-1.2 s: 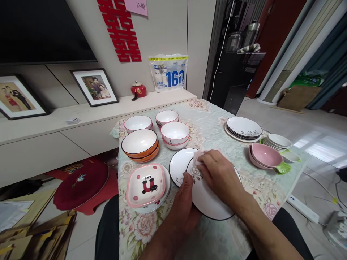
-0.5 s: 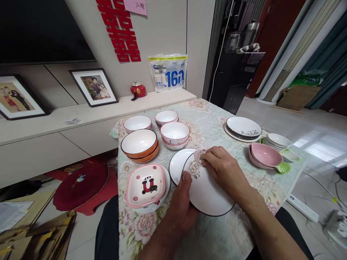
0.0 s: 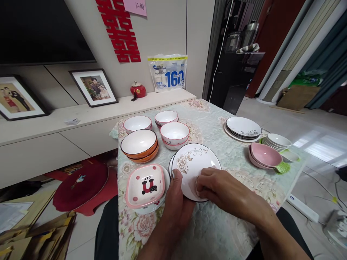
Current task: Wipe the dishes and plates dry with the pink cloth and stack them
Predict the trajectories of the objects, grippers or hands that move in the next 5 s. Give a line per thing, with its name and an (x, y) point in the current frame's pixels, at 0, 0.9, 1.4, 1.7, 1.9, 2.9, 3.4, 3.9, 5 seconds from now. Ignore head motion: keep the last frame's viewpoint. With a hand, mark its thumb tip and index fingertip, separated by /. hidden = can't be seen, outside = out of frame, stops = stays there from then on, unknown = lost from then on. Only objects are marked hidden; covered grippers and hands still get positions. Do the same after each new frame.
white floral plate with dark rim: (196, 172) (210, 181) (208, 179) (217, 192) (217, 191) (199, 173) (196, 170) (197, 166) (234, 128)
pink cloth: (199, 183) (216, 153) (218, 153) (199, 155) (193, 161) (214, 172) (231, 166) (242, 158) (242, 158)
left hand: (178, 166)/(189, 159) (189, 170)/(194, 164) (187, 169)/(196, 164) (192, 172)/(202, 166) (189, 173)/(202, 165) (184, 168)/(192, 164) (181, 168)/(183, 161) (182, 166)/(183, 157) (203, 179)/(210, 168)
right hand: (206, 182)/(208, 193) (217, 153)/(215, 155) (220, 153)/(219, 158) (203, 161)/(196, 156) (196, 168)/(186, 163) (214, 181)/(216, 191) (228, 148)/(229, 157) (212, 165)/(210, 170) (239, 131)/(235, 131)

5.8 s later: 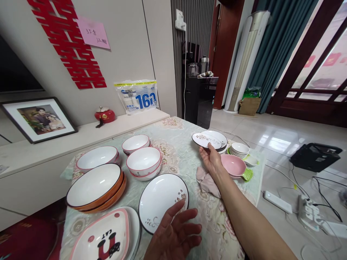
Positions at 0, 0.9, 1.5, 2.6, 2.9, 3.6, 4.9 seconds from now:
white floral plate with dark rim: (163, 202) (163, 202) (163, 202) (162, 204) (164, 203) (171, 205) (172, 208)
pink cloth: (208, 181) (208, 181) (208, 181) (208, 181) (208, 181) (208, 181) (177, 181)
left hand: (171, 224)/(182, 203) (173, 226)/(184, 205) (175, 225)/(185, 206) (190, 250)/(197, 223) (191, 256)/(200, 227) (168, 222)/(169, 196) (176, 229)/(168, 199)

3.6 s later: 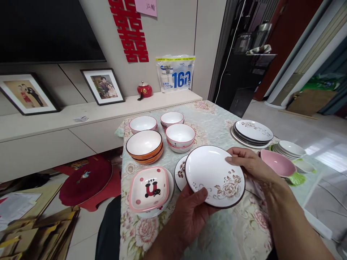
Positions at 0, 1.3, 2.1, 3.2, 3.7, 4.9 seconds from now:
white floral plate with dark rim: (215, 176) (212, 180) (219, 187) (210, 181) (216, 186) (215, 183)
pink cloth: (252, 181) (214, 160) (202, 161) (202, 173) (201, 171) (214, 159)
left hand: (208, 189)/(206, 170) (212, 197)/(202, 172) (214, 208)/(209, 185) (212, 202)/(207, 180) (216, 204)/(212, 185) (191, 176)/(206, 171)
right hand: (224, 159)/(225, 160) (214, 165)/(210, 161) (201, 174)/(193, 168) (212, 185)/(201, 184) (206, 181)/(195, 174) (219, 168)/(210, 164)

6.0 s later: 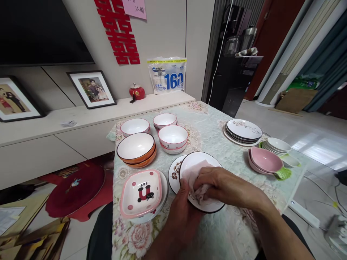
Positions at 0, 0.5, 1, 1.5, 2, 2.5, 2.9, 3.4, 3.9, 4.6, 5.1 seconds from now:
white floral plate with dark rim: (203, 182) (201, 181) (198, 177) (212, 191) (200, 179) (205, 179) (209, 190) (193, 175) (205, 187) (196, 174) (195, 178)
pink cloth: (197, 180) (211, 170) (213, 167) (198, 157) (223, 168) (223, 164) (212, 163) (221, 171) (220, 166) (222, 168) (226, 177)
left hand: (185, 177)/(202, 173) (188, 178)/(195, 170) (189, 178)/(190, 167) (208, 196)/(199, 175) (200, 189)/(187, 170) (197, 185)/(192, 169) (203, 189)/(198, 176) (192, 180)/(178, 167) (201, 188)/(196, 174) (193, 183)/(180, 166) (194, 183)/(182, 169)
right hand: (206, 189)/(193, 193) (212, 168)/(211, 167) (218, 171)/(214, 169) (211, 163)/(194, 157) (212, 161)/(218, 167) (213, 156)/(211, 155) (212, 161)/(206, 160) (210, 165)/(212, 167) (214, 161)/(209, 159) (209, 159)/(212, 161) (212, 166)/(218, 173)

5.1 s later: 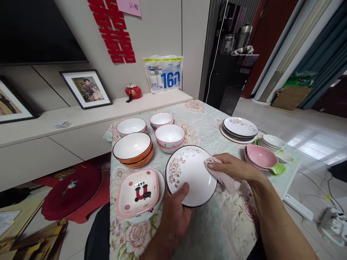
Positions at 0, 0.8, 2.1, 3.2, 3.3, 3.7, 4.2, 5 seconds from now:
white floral plate with dark rim: (191, 176) (200, 184) (200, 182) (197, 180) (201, 183) (198, 181) (202, 184) (202, 184)
pink cloth: (222, 174) (184, 179) (203, 161) (204, 180) (199, 172) (199, 188) (186, 175) (204, 158)
left hand: (191, 181)/(179, 167) (200, 200)/(194, 179) (200, 203)/(194, 174) (200, 194)/(191, 171) (204, 196)/(196, 174) (191, 178)/(193, 171) (199, 183)/(197, 174) (203, 190)/(195, 173)
right hand: (208, 163)/(214, 171) (187, 178)/(181, 175) (208, 162)/(204, 161) (202, 168)/(199, 168) (199, 167)/(194, 165) (202, 187)/(193, 191) (194, 180)/(184, 183) (209, 159)/(204, 157)

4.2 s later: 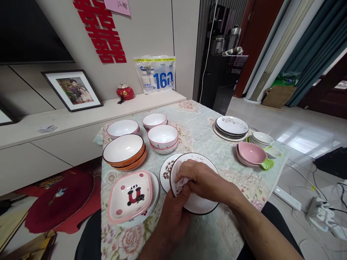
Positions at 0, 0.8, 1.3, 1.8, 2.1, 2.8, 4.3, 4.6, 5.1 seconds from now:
white floral plate with dark rim: (195, 183) (194, 183) (195, 184) (199, 188) (191, 180) (193, 182) (183, 173) (189, 170) (200, 164)
pink cloth: (178, 176) (197, 158) (197, 155) (189, 158) (211, 167) (207, 162) (210, 169) (212, 163) (218, 155)
left hand: (191, 182)/(190, 174) (195, 189)/(188, 173) (196, 192)/(188, 176) (198, 194)/(191, 179) (192, 187)/(183, 172) (188, 185)/(180, 169) (181, 178)/(170, 167) (188, 181)/(185, 170) (180, 177)/(202, 177)
right hand: (187, 180)/(177, 184) (201, 158)/(196, 157) (200, 154)/(194, 152) (196, 160)/(184, 157) (200, 159)/(201, 161) (198, 155)/(195, 155) (198, 163)/(197, 161) (201, 154)/(202, 153) (210, 147)/(211, 141)

